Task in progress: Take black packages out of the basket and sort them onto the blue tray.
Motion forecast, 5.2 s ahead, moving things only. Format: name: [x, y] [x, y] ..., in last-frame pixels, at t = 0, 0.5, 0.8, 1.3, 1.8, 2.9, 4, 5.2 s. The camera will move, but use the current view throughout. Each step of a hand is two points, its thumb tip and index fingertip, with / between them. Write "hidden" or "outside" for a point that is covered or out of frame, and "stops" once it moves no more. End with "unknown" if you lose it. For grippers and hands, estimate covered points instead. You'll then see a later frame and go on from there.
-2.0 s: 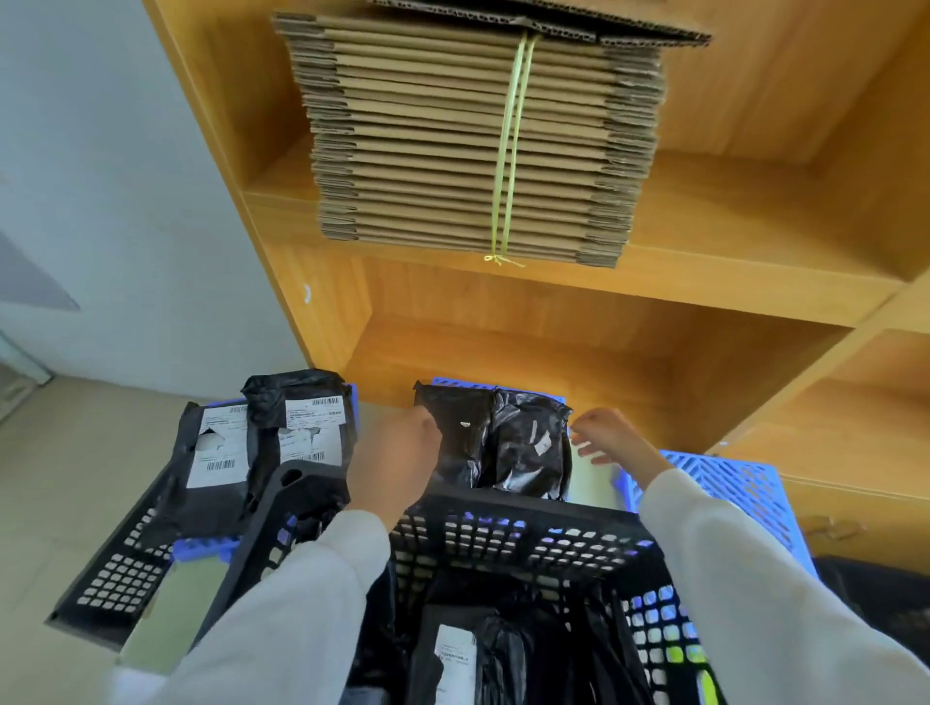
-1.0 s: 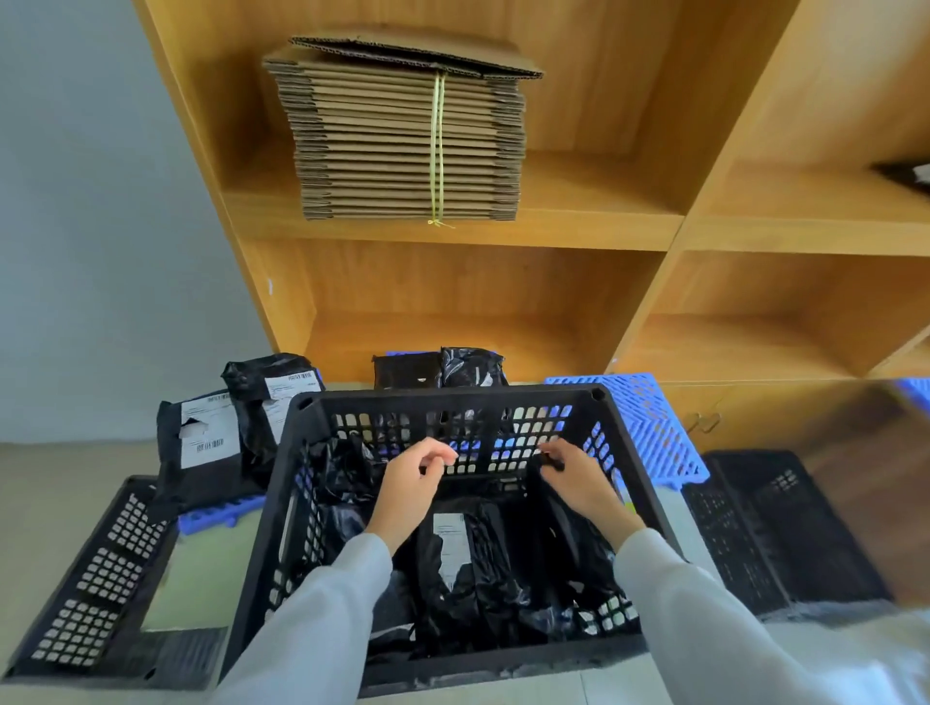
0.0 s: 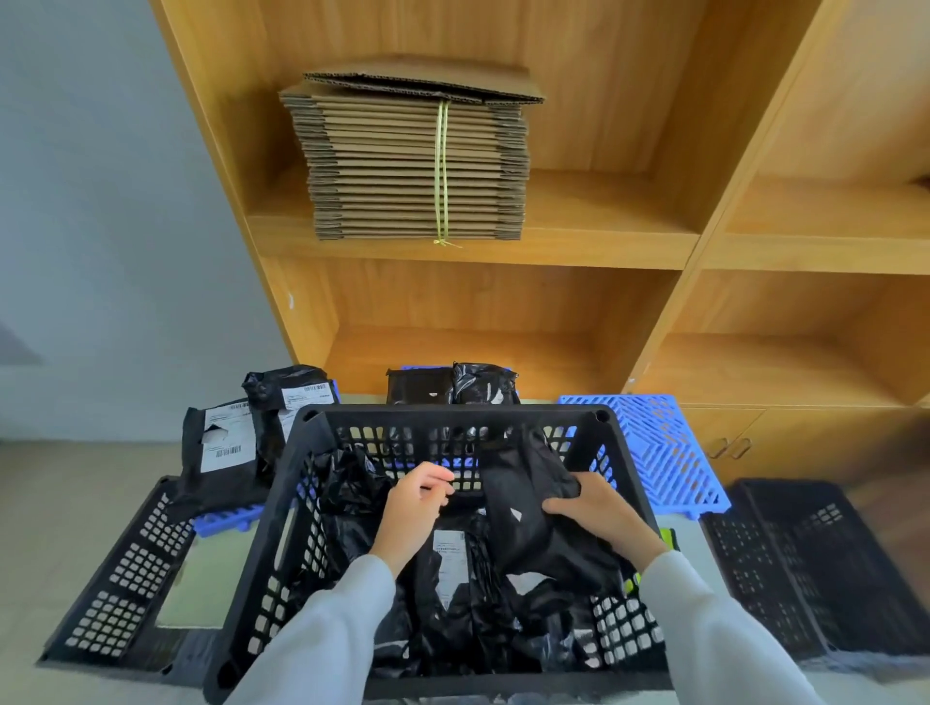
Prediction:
black package with small label scraps: [541, 516] [437, 480] [412, 492] [468, 483] [470, 396] [481, 413] [481, 384] [481, 384]
black package with short torn label: [538, 622] [538, 622] [538, 622] [538, 622] [538, 622] [538, 622] [538, 622] [523, 606]
left hand: [438, 483]/[454, 482] [422, 438]/[465, 455] [374, 449]/[426, 463] [424, 460]/[432, 435] [437, 363]/[435, 361] [466, 386]/[454, 383] [411, 381]/[413, 390] [518, 523]/[512, 534]
right hand: [541, 505]/[546, 502] [423, 539]/[426, 477] [402, 521]/[407, 482] [448, 469]/[464, 443] [522, 357]/[520, 359] [567, 381]/[563, 382] [532, 427]/[527, 419] [498, 565]/[526, 538]

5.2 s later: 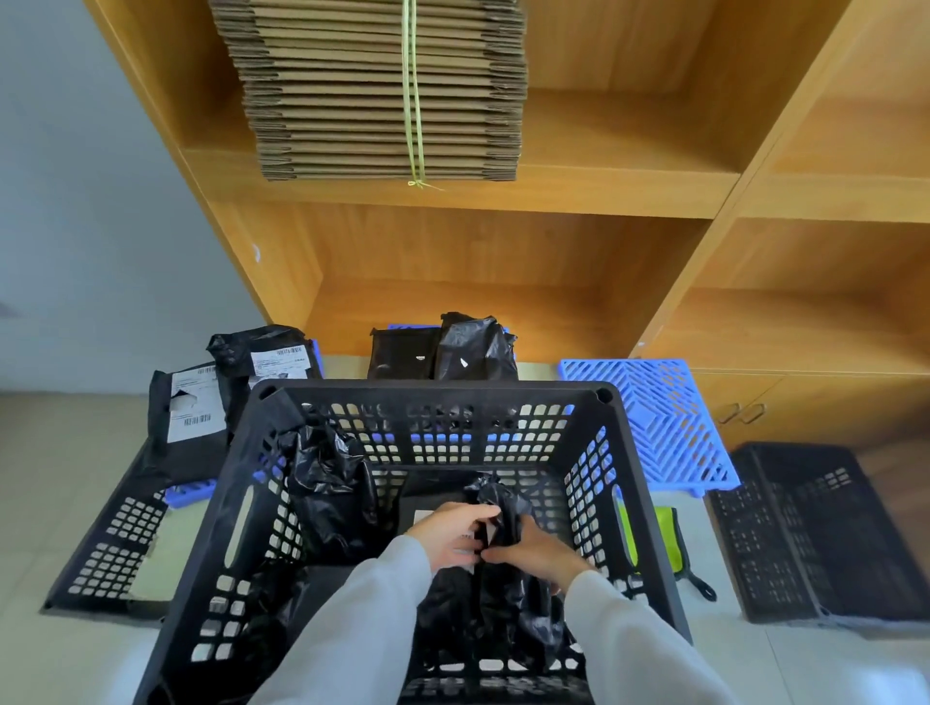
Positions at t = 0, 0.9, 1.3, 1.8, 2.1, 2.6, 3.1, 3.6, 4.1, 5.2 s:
black package with short torn label: [513, 574] [502, 510] [480, 507] [509, 460] [564, 425] [671, 388] [647, 417] [609, 424] [627, 419] [638, 414]
black package with long torn label: [440, 589] [440, 589] [440, 589] [440, 589] [440, 589] [440, 589] [440, 589] [440, 589] hidden [459, 562]
left hand: [503, 512]/[497, 520] [475, 504]/[474, 487] [440, 499]/[442, 481] [408, 468]/[418, 478] [458, 419]/[465, 403] [565, 360]/[566, 359] [575, 366]/[561, 385] [571, 364]/[561, 380] [578, 367]/[571, 366] [420, 525]/[414, 498]
right hand: [480, 554]/[514, 520] [502, 492]/[505, 474] [483, 528]/[487, 512] [520, 469]/[515, 459] [597, 425]/[598, 404] [725, 373]/[718, 372] [683, 406]/[677, 403] [634, 422]/[635, 424] [656, 400]/[657, 391] [485, 536]/[484, 536]

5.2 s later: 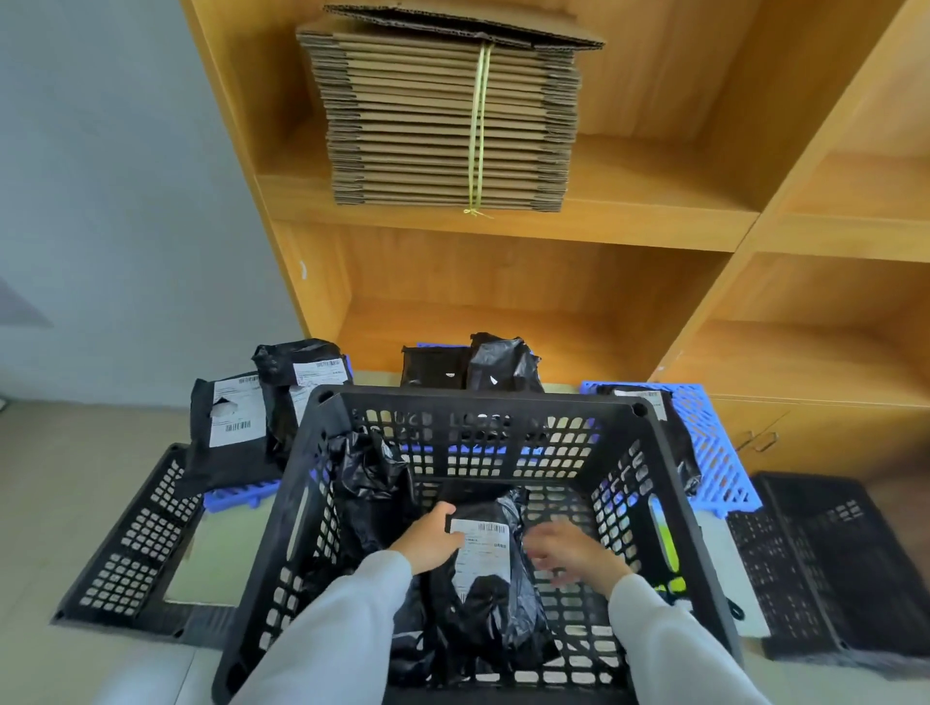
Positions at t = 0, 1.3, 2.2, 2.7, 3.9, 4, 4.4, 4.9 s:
black package with long torn label: [484, 579] [507, 514] [661, 430] [731, 430] [702, 444] [707, 438] stops
black package with full white label: [372, 491] [372, 491] [372, 491] [372, 491] [372, 491] [372, 491] [372, 491] [389, 507]
left hand: [462, 531]/[452, 506] [471, 493]/[466, 484] [579, 411]/[586, 397] [677, 411]/[661, 395] [668, 414]/[661, 398] [662, 411]/[661, 398] [536, 426]/[556, 427] [383, 461]/[395, 446]
right hand: [525, 542]/[523, 543] [527, 520]/[542, 503] [721, 426]/[726, 414] [793, 417]/[794, 410] [731, 430]/[721, 419] [724, 420]/[713, 411] [685, 400]/[668, 394] [503, 471]/[485, 471]

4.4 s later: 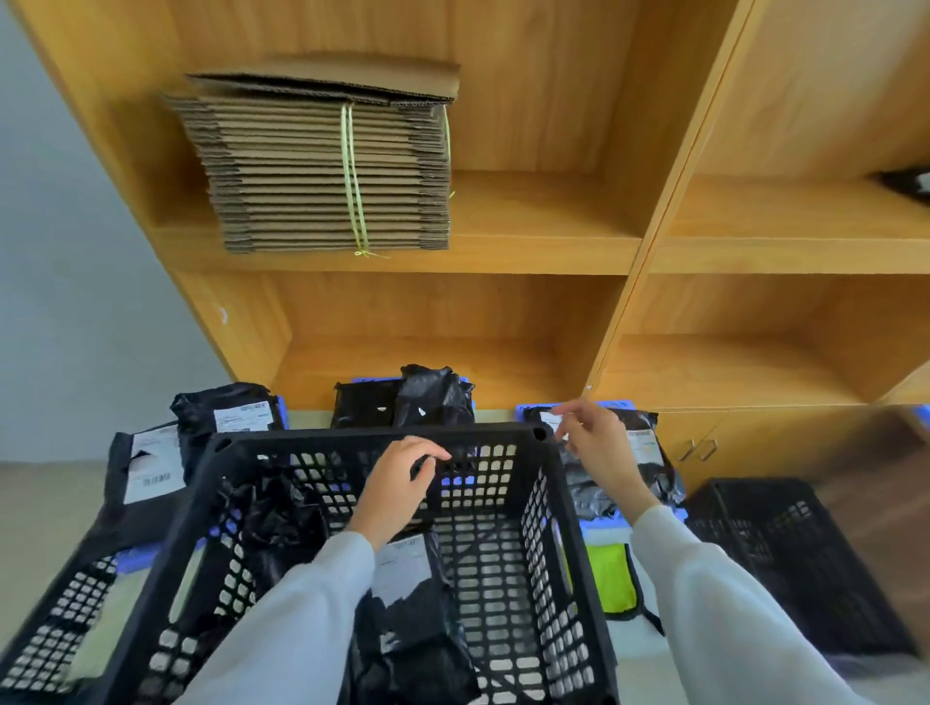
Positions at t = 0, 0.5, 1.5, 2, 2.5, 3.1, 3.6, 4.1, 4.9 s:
black package with full white label: [283, 526] [301, 552] [331, 546] [359, 520] [383, 550] [374, 523] [179, 421] [126, 466] [154, 483]
left hand: [430, 459]/[450, 459] [284, 505]/[298, 489] [304, 494]/[310, 497] [223, 454]/[236, 458] [354, 524]/[356, 528] [328, 523]/[329, 511] [115, 421]/[120, 420] [81, 455]/[78, 463] [126, 492]/[104, 486]
right hand: [573, 422]/[555, 418] [403, 506]/[384, 508] [307, 587]/[342, 527] [389, 545]/[372, 518] [434, 557]/[404, 524] [397, 518]/[406, 494] [310, 400]/[293, 399] [302, 412]/[286, 414] [304, 411]/[290, 416]

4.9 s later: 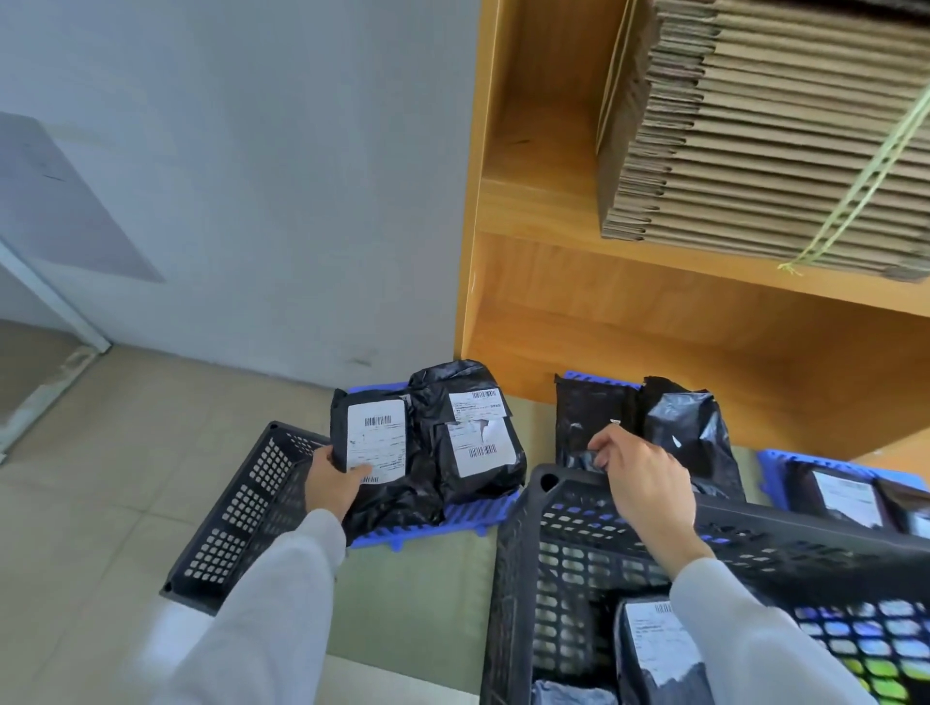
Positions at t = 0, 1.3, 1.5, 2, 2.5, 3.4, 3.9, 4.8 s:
black package with thin white streak: [573, 695] [573, 695] [573, 695] [573, 695] outside [712, 662] [818, 668] [863, 680]
left hand: [370, 472]/[344, 456] [641, 600]/[651, 592] [635, 638]/[646, 632] [589, 693]/[580, 665] outside/[564, 666] [731, 649]/[688, 616] [772, 647]/[746, 608] [857, 672]/[759, 604]
right hand: [622, 449]/[597, 447] [824, 642]/[804, 653] [818, 670]/[797, 681] [778, 682]/[757, 687] [768, 675]/[752, 679] [834, 682]/[790, 701] outside/[904, 680] outside

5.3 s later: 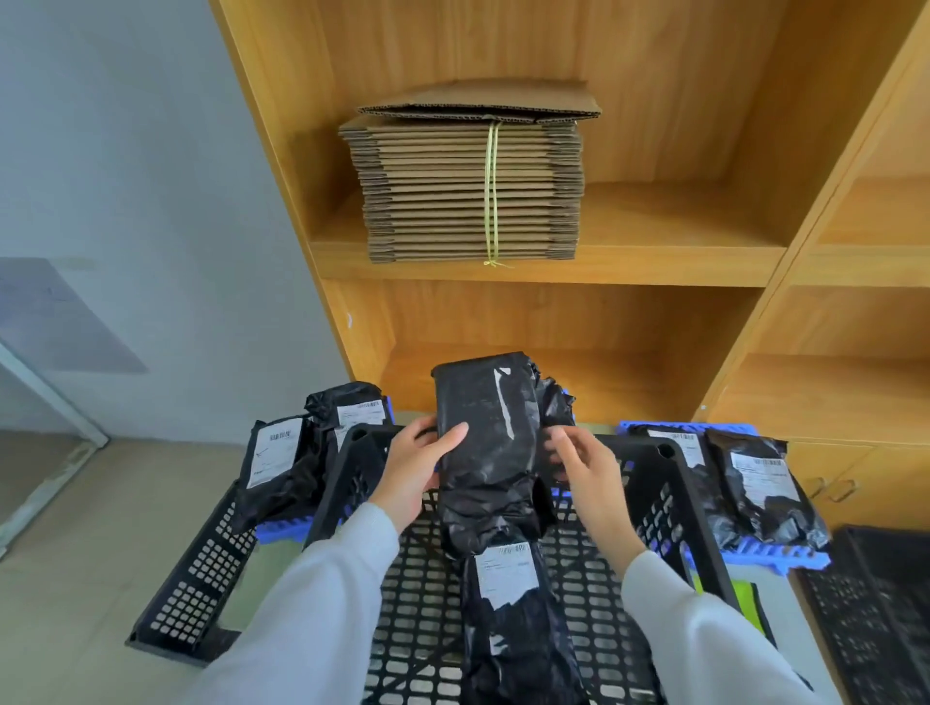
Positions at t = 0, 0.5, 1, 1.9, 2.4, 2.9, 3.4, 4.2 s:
black package with thin white streak: [490, 443] [431, 356] [460, 404] [462, 412] stops
black package with half-torn label: [516, 618] [516, 618] [516, 618] [516, 618] [516, 618] [516, 618] [519, 637] [518, 623]
left hand: [467, 428]/[456, 419] [422, 347]/[416, 345] [460, 393]/[438, 387] [449, 400]/[440, 390] [448, 401]/[458, 399] [470, 527]/[478, 518] [472, 590]/[460, 577] [478, 574]/[475, 573]
right hand: [556, 433]/[546, 434] [559, 399]/[554, 400] [550, 406]/[555, 420] [543, 401]/[551, 418] [566, 401]/[559, 402] [567, 512]/[555, 520] [550, 594]/[552, 586] [531, 586]/[536, 587]

